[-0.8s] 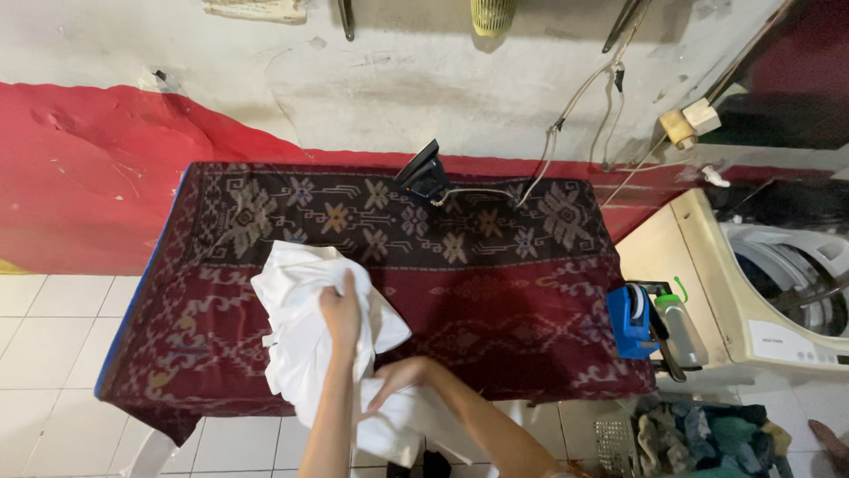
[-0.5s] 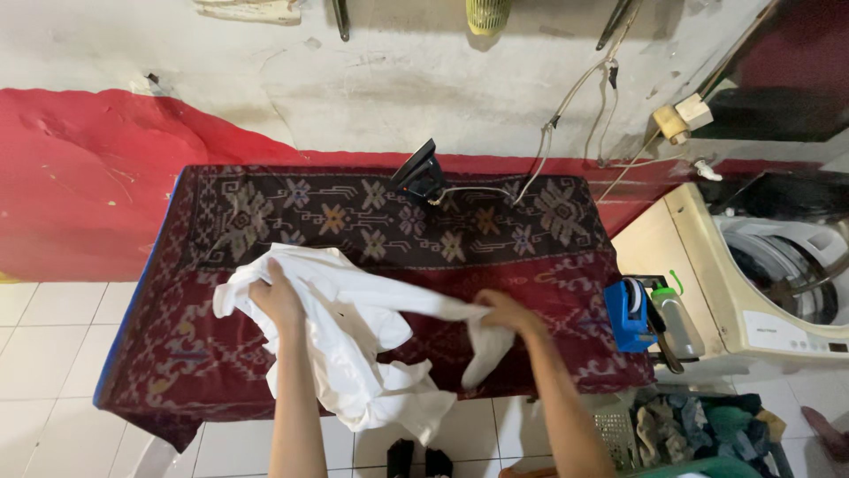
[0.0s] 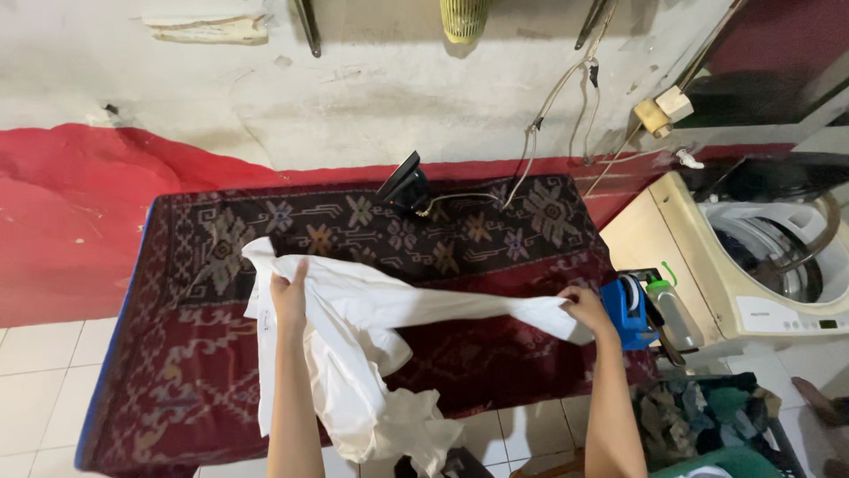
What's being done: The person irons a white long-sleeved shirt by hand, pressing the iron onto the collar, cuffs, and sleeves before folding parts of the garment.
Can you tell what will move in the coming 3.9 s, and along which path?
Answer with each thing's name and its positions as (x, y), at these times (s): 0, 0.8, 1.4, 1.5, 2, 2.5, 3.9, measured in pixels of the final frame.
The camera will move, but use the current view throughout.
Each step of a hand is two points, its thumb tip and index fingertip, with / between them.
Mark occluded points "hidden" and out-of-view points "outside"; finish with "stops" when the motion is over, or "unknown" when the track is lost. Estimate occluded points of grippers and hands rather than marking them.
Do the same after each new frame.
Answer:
white long-sleeved shirt: (342, 339) (355, 326) (312, 338) (302, 342) (296, 333) (290, 326) (303, 310)
left hand: (302, 260)/(295, 266) (336, 250)/(301, 243) (351, 315)/(346, 290) (336, 311)/(337, 287) (343, 313)/(344, 285) (350, 308)/(347, 298) (365, 281)/(361, 274)
right hand: (558, 302)/(556, 294) (521, 261)/(531, 248) (375, 366)/(367, 352) (376, 358)/(371, 348) (501, 275)/(525, 271) (511, 258)/(514, 263) (524, 263)/(537, 256)

